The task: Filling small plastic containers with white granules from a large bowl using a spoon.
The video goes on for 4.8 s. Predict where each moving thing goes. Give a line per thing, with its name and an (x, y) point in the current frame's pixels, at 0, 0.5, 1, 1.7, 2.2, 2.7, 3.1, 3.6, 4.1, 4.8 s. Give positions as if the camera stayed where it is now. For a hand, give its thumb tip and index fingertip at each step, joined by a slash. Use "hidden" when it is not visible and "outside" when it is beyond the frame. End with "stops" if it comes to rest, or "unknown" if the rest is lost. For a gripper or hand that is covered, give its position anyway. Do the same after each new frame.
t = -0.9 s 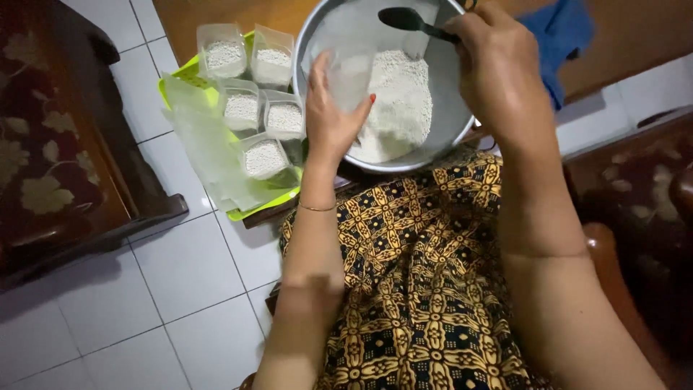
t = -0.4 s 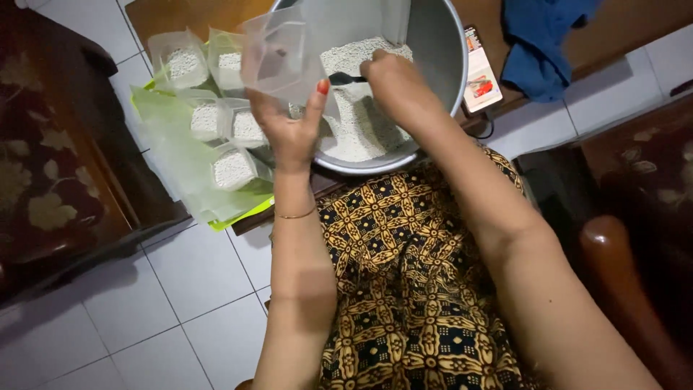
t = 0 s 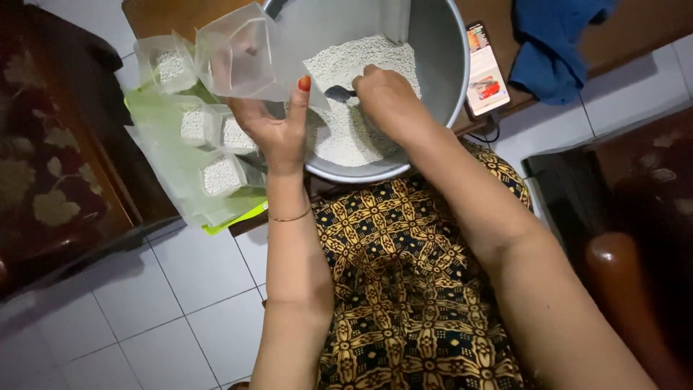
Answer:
black plastic spoon: (352, 95) (356, 107) (396, 60) (359, 28) (369, 112) (386, 132) (358, 137) (380, 120) (429, 33) (357, 43)
translucent plastic pouch: (247, 56) (278, 60) (300, 60) (323, 64) (285, 63) (291, 63) (297, 69) (298, 67) (334, 69) (357, 76)
left hand: (308, 82)/(235, 62) (318, 76)/(242, 42) (342, 85)/(260, 36) (347, 92)/(289, 39) (321, 70)/(249, 45) (326, 75)/(253, 42) (329, 78)/(256, 45) (332, 81)/(260, 42) (349, 99)/(304, 40) (372, 109)/(324, 45)
right hand: (386, 105)/(372, 102) (387, 111)/(374, 115) (423, 66)/(410, 56) (416, 28)/(396, 22) (410, 118)/(392, 112) (425, 132)/(412, 135) (379, 146)/(370, 145) (409, 121)/(394, 112) (469, 33)/(460, 25) (364, 93)/(366, 62)

